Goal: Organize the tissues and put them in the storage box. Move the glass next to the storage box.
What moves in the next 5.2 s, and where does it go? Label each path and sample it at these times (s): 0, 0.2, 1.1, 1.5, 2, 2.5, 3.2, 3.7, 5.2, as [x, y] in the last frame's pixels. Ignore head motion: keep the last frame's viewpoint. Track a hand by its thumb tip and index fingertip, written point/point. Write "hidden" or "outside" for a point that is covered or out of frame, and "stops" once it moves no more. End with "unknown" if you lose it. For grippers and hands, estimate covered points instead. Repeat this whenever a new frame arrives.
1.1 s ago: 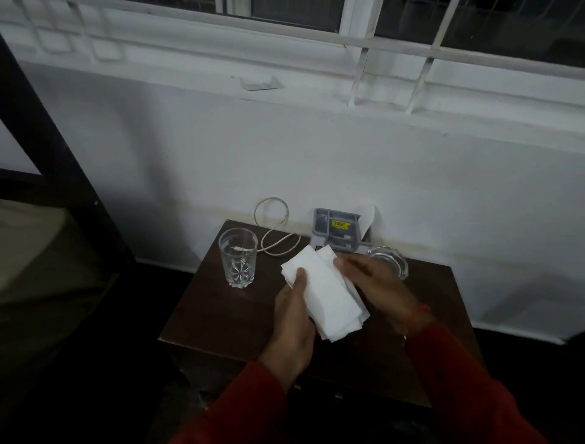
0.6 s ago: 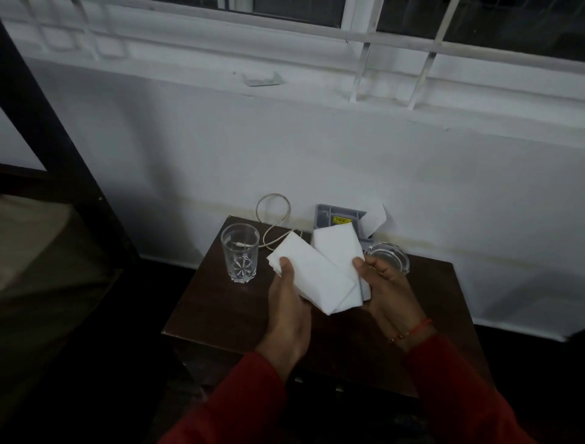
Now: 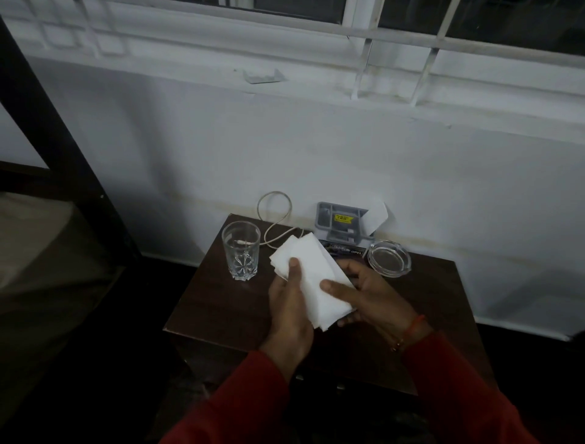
folded white tissue: [320, 277] [319, 257] [344, 203] [330, 202] stops
folded white tissue: [294, 268] [294, 267] [303, 274] [306, 277] [302, 253] [364, 189] [350, 204] [345, 207] [347, 197]
left hand: [296, 261]/[305, 259] [271, 255]/[287, 248] [279, 257]/[292, 256] [283, 259]/[298, 260] [277, 249]/[296, 243] [278, 244]/[296, 244] [284, 244]/[311, 251] [286, 245]/[314, 254] [274, 248]/[296, 252]
right hand: [322, 284]/[323, 269] [336, 271]/[338, 257] [362, 190]/[361, 173] [330, 196]/[338, 177] [327, 255]/[325, 247] [384, 170]/[379, 171] [364, 193]/[344, 194] [351, 200]/[343, 201] [330, 275]/[329, 258]

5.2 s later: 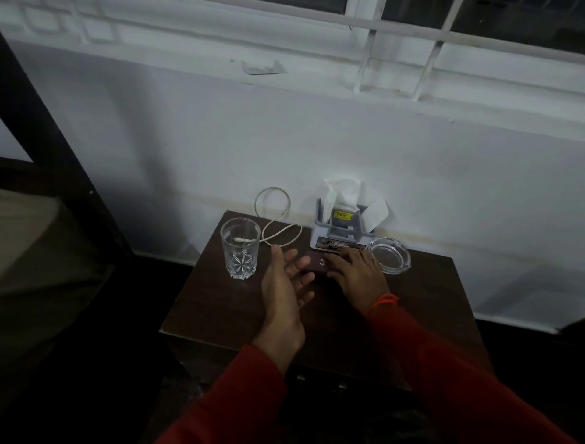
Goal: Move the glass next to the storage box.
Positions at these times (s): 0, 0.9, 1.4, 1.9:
clear drinking glass: [240, 249] [246, 248] [369, 301] [423, 236]
left hand: [275, 246]/[298, 250] [228, 254]/[219, 250] [308, 262]/[308, 255] [316, 272]/[319, 266]
right hand: [330, 273]/[329, 255] [238, 252]/[256, 216] [363, 295]/[381, 254] [411, 239]/[450, 222]

